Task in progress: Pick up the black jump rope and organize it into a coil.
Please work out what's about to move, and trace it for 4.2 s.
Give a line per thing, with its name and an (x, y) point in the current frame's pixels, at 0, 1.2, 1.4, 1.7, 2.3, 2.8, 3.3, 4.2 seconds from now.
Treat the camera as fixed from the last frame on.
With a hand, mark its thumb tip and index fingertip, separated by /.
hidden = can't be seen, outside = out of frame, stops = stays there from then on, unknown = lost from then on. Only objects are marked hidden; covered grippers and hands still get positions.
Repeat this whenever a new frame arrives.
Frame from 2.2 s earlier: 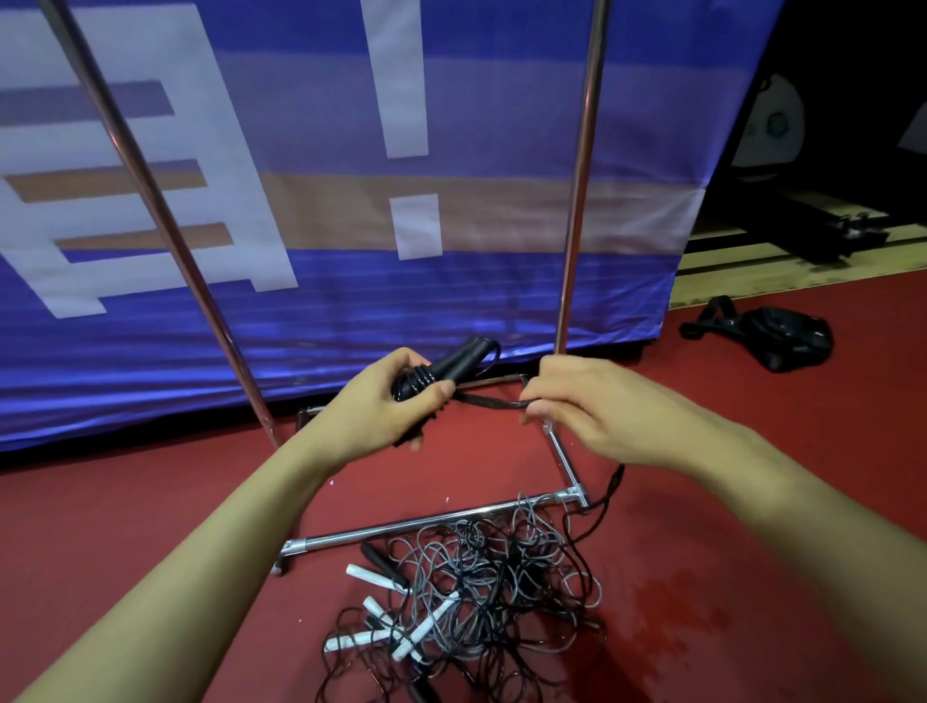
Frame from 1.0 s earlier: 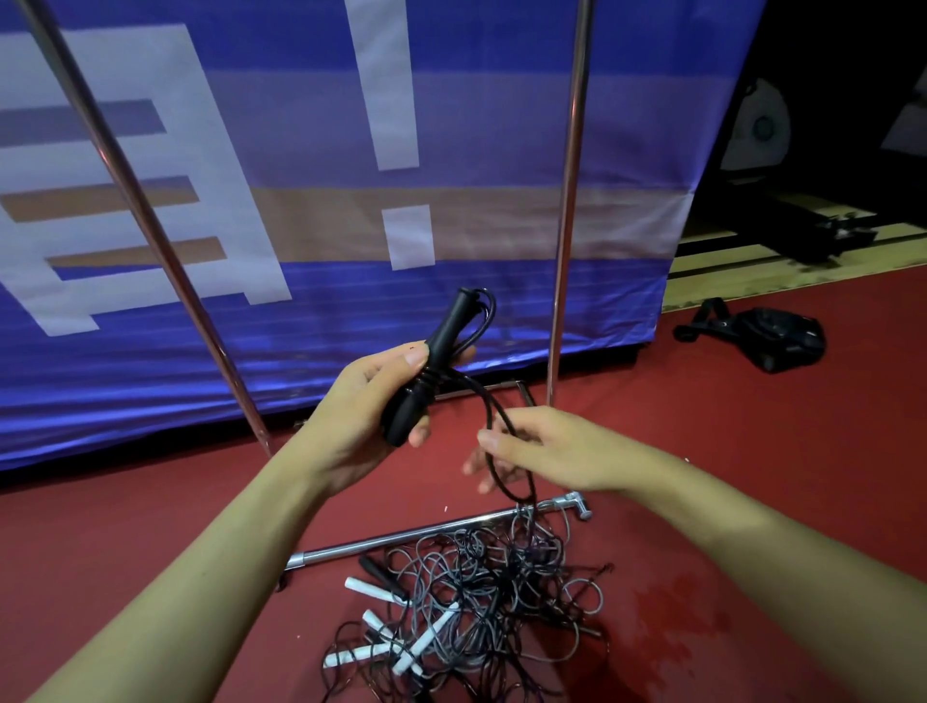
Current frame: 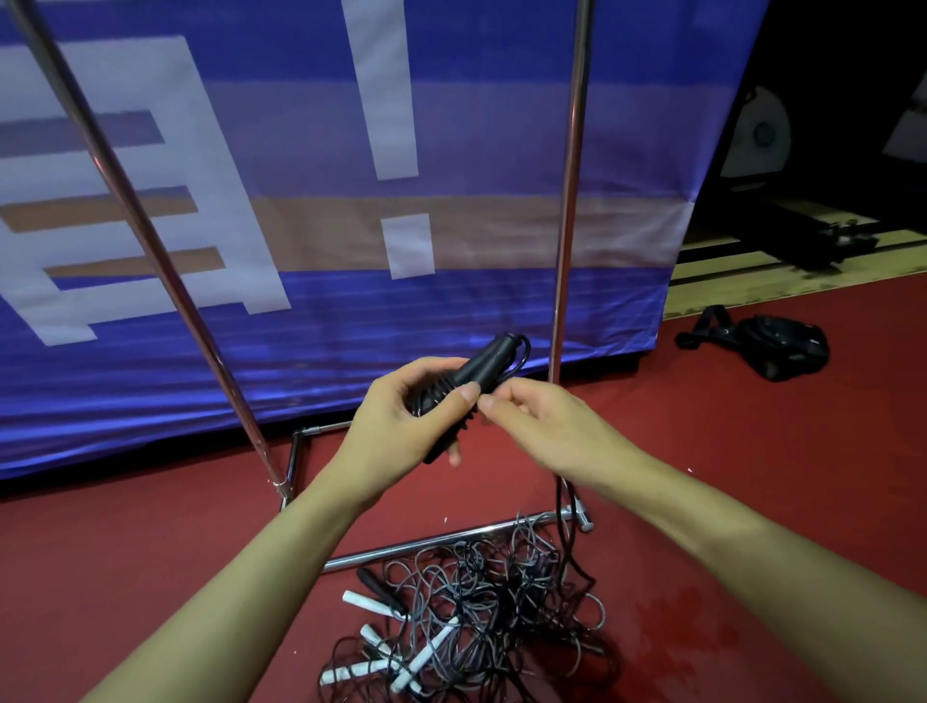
black jump rope: (463, 387) (457, 386) (454, 387) (438, 386) (454, 390) (449, 393) (460, 445) (456, 508)
left hand: (473, 387)/(473, 368) (451, 372)/(475, 379) (444, 371)/(470, 385) (431, 367)/(467, 368) (464, 391)/(464, 388) (462, 406)/(446, 394) (498, 475)/(482, 448) (482, 499)/(479, 523)
right hand: (484, 396)/(492, 425) (483, 421)/(483, 443) (483, 408)/(480, 440) (495, 391)/(492, 429) (491, 398)/(487, 432) (480, 403)/(491, 389) (494, 412)/(513, 437) (477, 445)/(506, 479)

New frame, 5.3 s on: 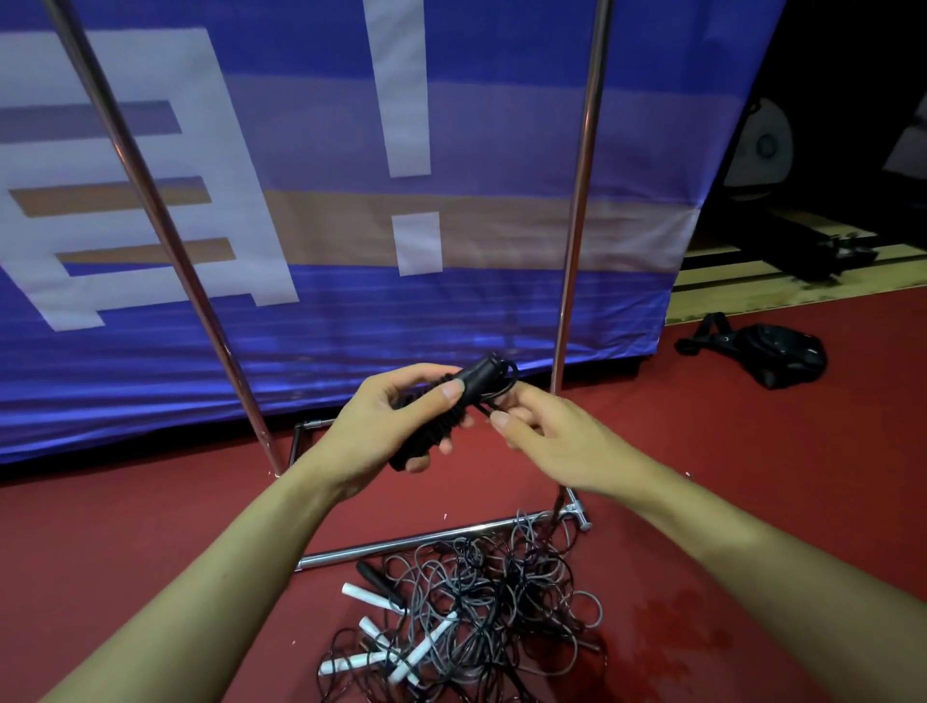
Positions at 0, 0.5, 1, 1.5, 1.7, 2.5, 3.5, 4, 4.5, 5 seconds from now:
black jump rope: (449, 404) (425, 390) (416, 397) (462, 448) (481, 471) (476, 498) (454, 425) (421, 391) (441, 400) (437, 392)
left hand: (457, 387)/(474, 380) (439, 374)/(431, 379) (426, 391)/(413, 392) (495, 471)/(492, 446) (518, 500)/(494, 491) (490, 518)/(491, 497) (471, 418)/(479, 380) (425, 367)/(444, 366) (451, 381)/(456, 372) (456, 382)/(455, 384)
right hand: (494, 414)/(486, 418) (497, 454)/(501, 465) (533, 425)/(534, 444) (504, 407)/(492, 400) (506, 403)/(504, 396) (534, 432)/(559, 448) (506, 403)/(508, 424) (506, 419)/(501, 432) (507, 476)/(487, 445) (483, 436)/(465, 425)

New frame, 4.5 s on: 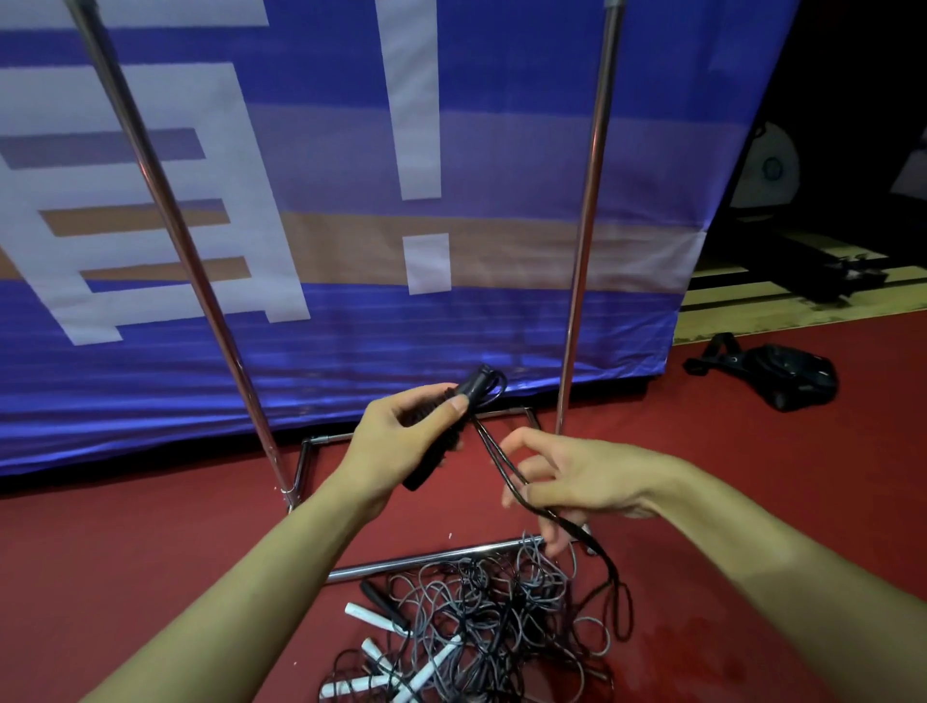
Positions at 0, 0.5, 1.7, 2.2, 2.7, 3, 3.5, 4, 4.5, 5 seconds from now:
black jump rope: (449, 420) (445, 412) (416, 465) (450, 513) (499, 550) (511, 528) (452, 454) (423, 424) (437, 425) (489, 473)
left hand: (460, 401)/(464, 392) (465, 403)/(464, 404) (428, 473)/(414, 459) (466, 527)/(458, 510) (543, 581)/(527, 579) (565, 558)/(537, 570) (473, 424)/(485, 395) (449, 423)/(436, 409) (472, 424)/(452, 417) (543, 488)/(501, 486)
right hand: (514, 498)/(495, 465) (491, 457)/(473, 446) (545, 351)/(526, 335) (562, 315)/(543, 276) (631, 358)/(606, 362) (598, 402)/(577, 406) (500, 483)/(481, 485) (512, 442)/(505, 474) (513, 421)/(519, 416) (510, 423)/(525, 427)

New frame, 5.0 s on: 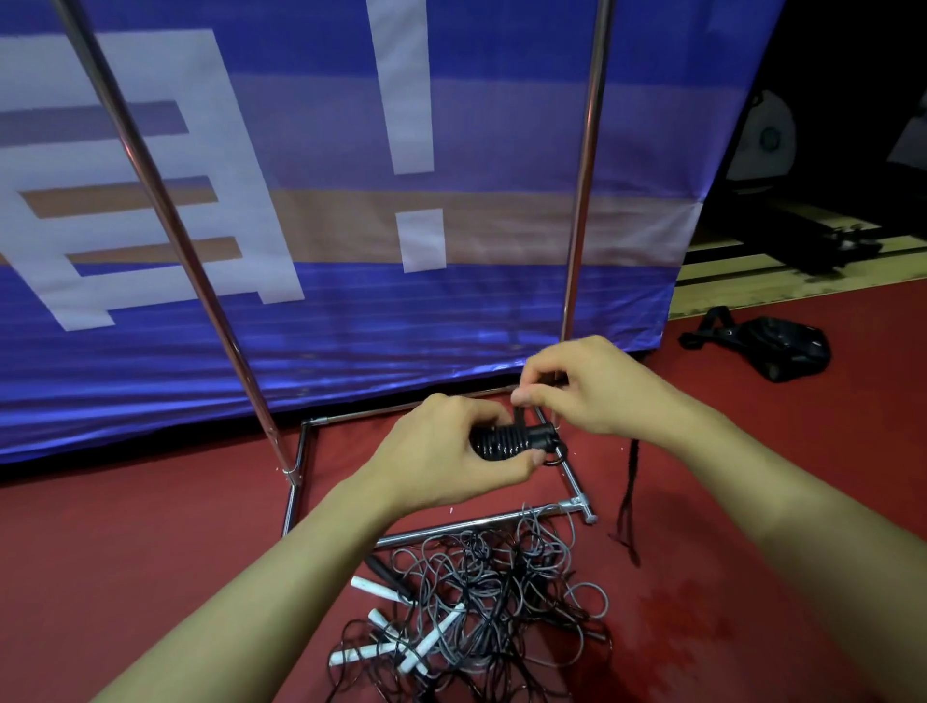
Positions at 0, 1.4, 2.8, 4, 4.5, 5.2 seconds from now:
black jump rope: (490, 442) (455, 423) (477, 449) (453, 418) (462, 421) (468, 432)
left hand: (543, 454)/(502, 454) (501, 421)/(472, 411) (528, 451)/(511, 431) (493, 416)/(480, 397) (514, 432)/(488, 395) (513, 440)/(482, 415)
right hand: (509, 393)/(524, 397) (509, 412)/(526, 406) (507, 404)/(511, 419) (503, 420)/(504, 422) (501, 402)/(532, 435) (516, 426)/(520, 401)

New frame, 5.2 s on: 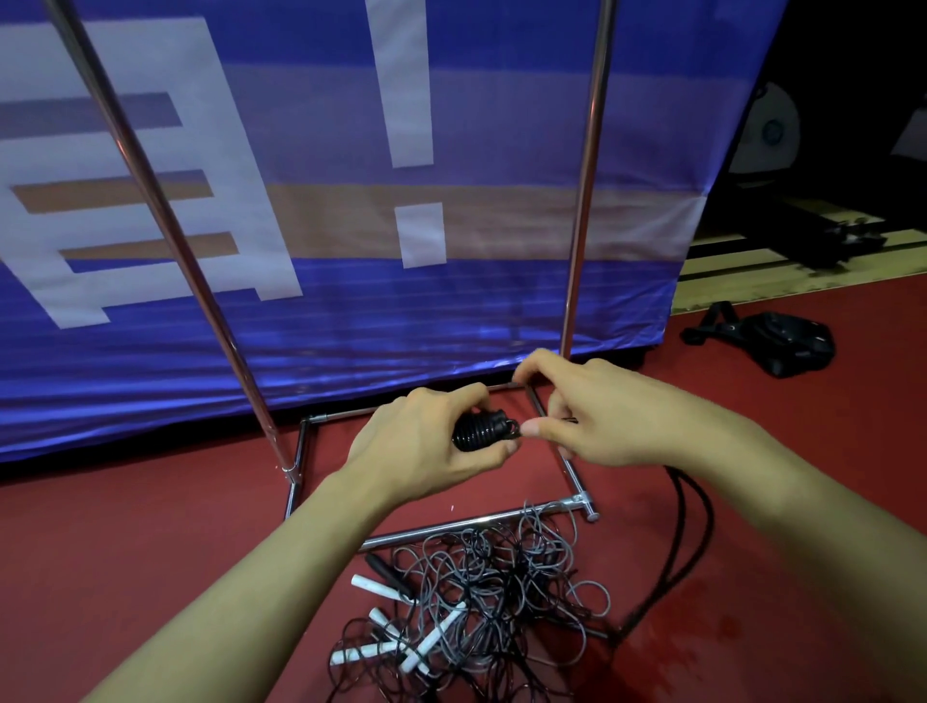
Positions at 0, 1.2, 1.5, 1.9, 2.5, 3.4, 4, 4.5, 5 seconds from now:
black jump rope: (469, 432) (458, 459) (462, 458) (456, 434) (464, 438) (433, 407) (464, 438) (468, 455) (460, 453)
left hand: (515, 440)/(484, 414) (515, 469)/(501, 459) (518, 472)/(490, 436) (509, 429)/(519, 398) (520, 440)/(534, 401) (478, 385)/(477, 372) (524, 453)/(503, 420) (527, 471)/(539, 443) (516, 448)/(516, 445)
right hand: (519, 426)/(523, 400) (526, 425)/(520, 427) (512, 420)/(524, 440) (500, 401)/(501, 436) (512, 395)/(525, 434) (498, 424)/(508, 416) (499, 424)/(502, 430) (520, 406)/(531, 416) (524, 393)/(544, 412)

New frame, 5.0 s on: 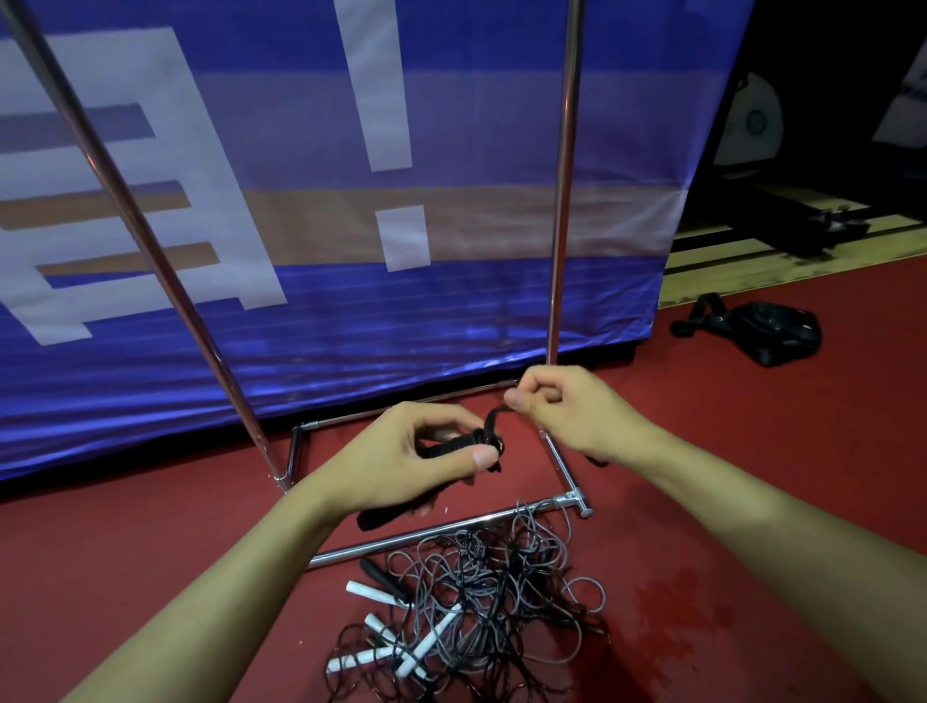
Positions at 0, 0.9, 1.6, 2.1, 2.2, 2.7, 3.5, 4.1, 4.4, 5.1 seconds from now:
black jump rope: (439, 457) (421, 446) (468, 463) (410, 420) (413, 426) (412, 440) (430, 443) (438, 460) (430, 472) (445, 463)
left hand: (492, 450)/(493, 447) (471, 460)/(460, 426) (516, 477)/(510, 469) (442, 403)/(455, 385) (445, 406)/(457, 389) (436, 395)/(462, 384) (459, 388)/(489, 385) (477, 397)/(504, 413) (486, 406)/(509, 441) (492, 398)/(507, 420)
right hand: (502, 394)/(524, 412) (480, 417)/(459, 424) (499, 396)/(527, 400) (499, 428)/(485, 429) (494, 430)/(482, 404) (512, 375)/(501, 393) (497, 382)/(470, 333) (501, 385)/(501, 375) (501, 396)/(530, 409) (511, 391)/(523, 383)

